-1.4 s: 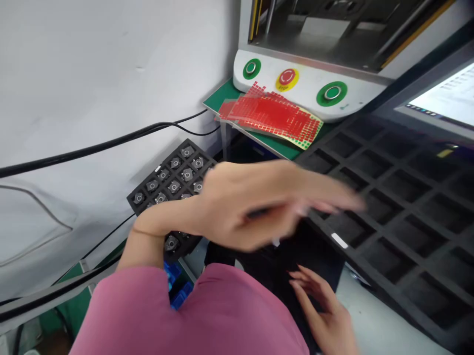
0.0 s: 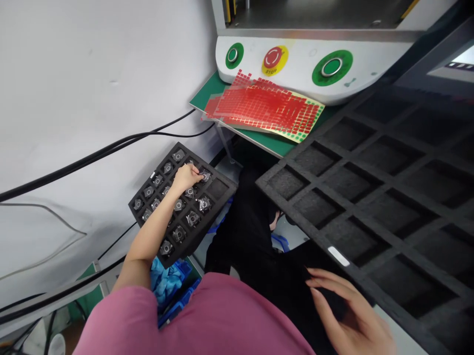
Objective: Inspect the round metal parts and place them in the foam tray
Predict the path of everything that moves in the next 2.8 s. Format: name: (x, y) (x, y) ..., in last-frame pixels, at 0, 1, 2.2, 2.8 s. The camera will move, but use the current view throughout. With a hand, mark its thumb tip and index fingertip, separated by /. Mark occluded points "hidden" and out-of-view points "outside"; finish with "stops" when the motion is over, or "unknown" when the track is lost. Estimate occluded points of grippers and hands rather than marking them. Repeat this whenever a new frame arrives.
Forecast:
clear plastic film: hidden (197, 199) (368, 245) outside
left hand: (203, 174)/(199, 175) (199, 198)/(195, 201) (357, 231)/(346, 235) outside
right hand: (312, 286)/(310, 285) (244, 227)/(242, 223) (408, 339)/outside unknown

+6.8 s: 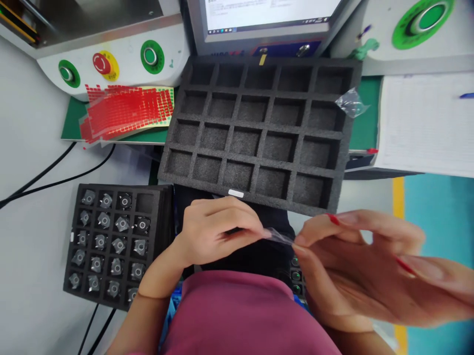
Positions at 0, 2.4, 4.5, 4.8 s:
round metal watch case: (124, 201) (124, 201) (120, 201) (210, 198)
clear plastic film: (280, 237) (342, 137) stops
black foam grid tray: (259, 131) (247, 139) (254, 142) (254, 142)
small red sticker: hidden (379, 162) (298, 197) (269, 215)
left hand: (272, 236)/(265, 239) (214, 195)/(223, 192) (125, 198)/(129, 198) (212, 196)/(230, 174)

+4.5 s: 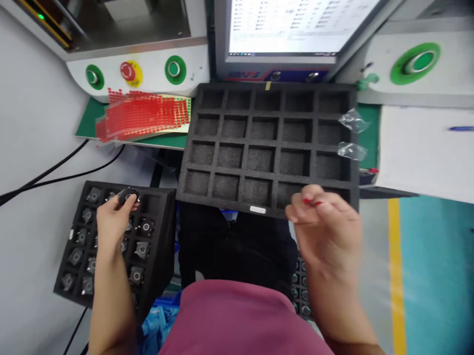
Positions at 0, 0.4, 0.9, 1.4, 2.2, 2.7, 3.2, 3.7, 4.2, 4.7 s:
round metal watch case: (128, 198) (227, 200) (231, 214) (213, 203) (223, 198) (224, 213) (210, 214) (211, 213) (210, 211) (211, 209)
small red sticker: (317, 203) (291, 217) hidden hidden hidden (255, 232) hidden hidden hidden hidden
left hand: (134, 196)/(137, 196) (235, 197)/(248, 179) (244, 197)/(257, 204) (224, 187)/(233, 192) (230, 192)/(243, 194) (235, 197)/(259, 200) (239, 197)/(255, 209) (238, 199)/(256, 211) (237, 199)/(255, 213) (231, 198)/(250, 213)
right hand: (316, 206)/(318, 209) (287, 216)/(287, 220) (250, 225)/(258, 239) (258, 223)/(265, 236) unknown

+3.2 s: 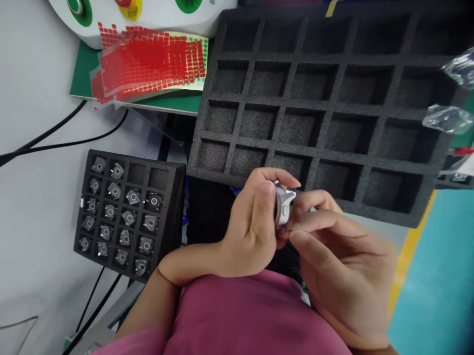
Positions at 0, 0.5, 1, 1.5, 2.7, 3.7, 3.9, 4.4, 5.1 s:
round metal watch case: (282, 205) (284, 207) (284, 205) (277, 202) (323, 209) (344, 238) (344, 242) hidden hidden
small red sticker: hidden hidden hidden hidden (291, 171) (321, 209) (324, 215) (389, 215) (402, 169)
left hand: (284, 173)/(299, 192) (279, 177)/(300, 194) (277, 175)/(299, 197) (266, 174)/(289, 196) (315, 220)/(334, 211) (313, 238)/(351, 212) (318, 244)/(335, 219) (423, 254)/(392, 228) (455, 234)/(407, 219)
right hand: (283, 230)/(289, 239) (280, 229)/(288, 238) (279, 225)/(286, 234) (271, 217)/(296, 219) (339, 212)/(319, 195) (359, 232)/(358, 240) (367, 240)/(361, 248) (434, 232)/(430, 222) unknown

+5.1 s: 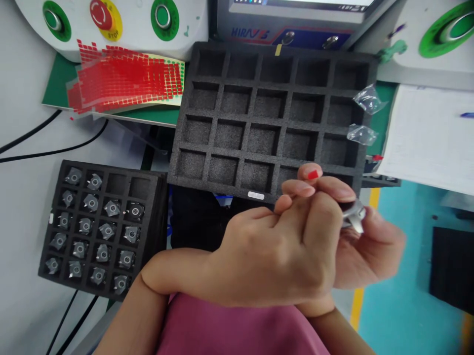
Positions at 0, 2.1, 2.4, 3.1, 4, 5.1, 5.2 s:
round metal watch case: (351, 216) (236, 105) stops
round metal watch case: (135, 211) hidden hidden (296, 196) (346, 220) (324, 203) (324, 202)
small red sticker: (313, 175) (466, 194) hidden hidden hidden hidden hidden

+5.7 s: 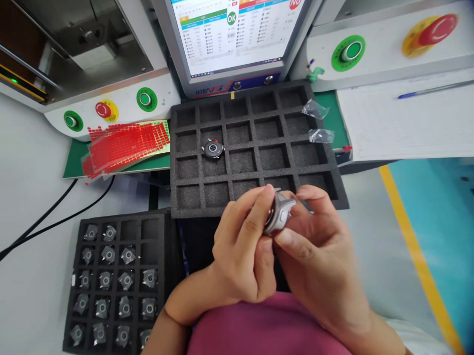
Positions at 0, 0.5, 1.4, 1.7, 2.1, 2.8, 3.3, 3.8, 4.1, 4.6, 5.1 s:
round metal watch case: (278, 213) (276, 221) (298, 237) (301, 237) (298, 229) (306, 224) (304, 224) (290, 227) (289, 249) (288, 244) (377, 192)
small red sticker: hidden (271, 221) hidden hidden (302, 234) hidden hidden (286, 227) (278, 219) hidden hidden
left hand: (273, 244)/(286, 188) (296, 234)/(293, 229) (282, 237)/(295, 228) (279, 236)/(294, 224) (282, 232)/(293, 225) (291, 226)/(297, 215) (288, 229)/(309, 216) (296, 236)/(288, 219) (284, 259)/(277, 184) (290, 254)/(292, 212) (210, 163)/(219, 144)
right hand: (275, 231)/(304, 201) (297, 215)/(266, 208) (286, 234)/(288, 240) (294, 236)/(294, 241) (296, 237)/(283, 226) (304, 223)/(296, 224) (301, 218)/(302, 229) (319, 230)/(277, 213) (306, 274)/(273, 207) (269, 275)/(281, 201) (342, 206)/(377, 170)

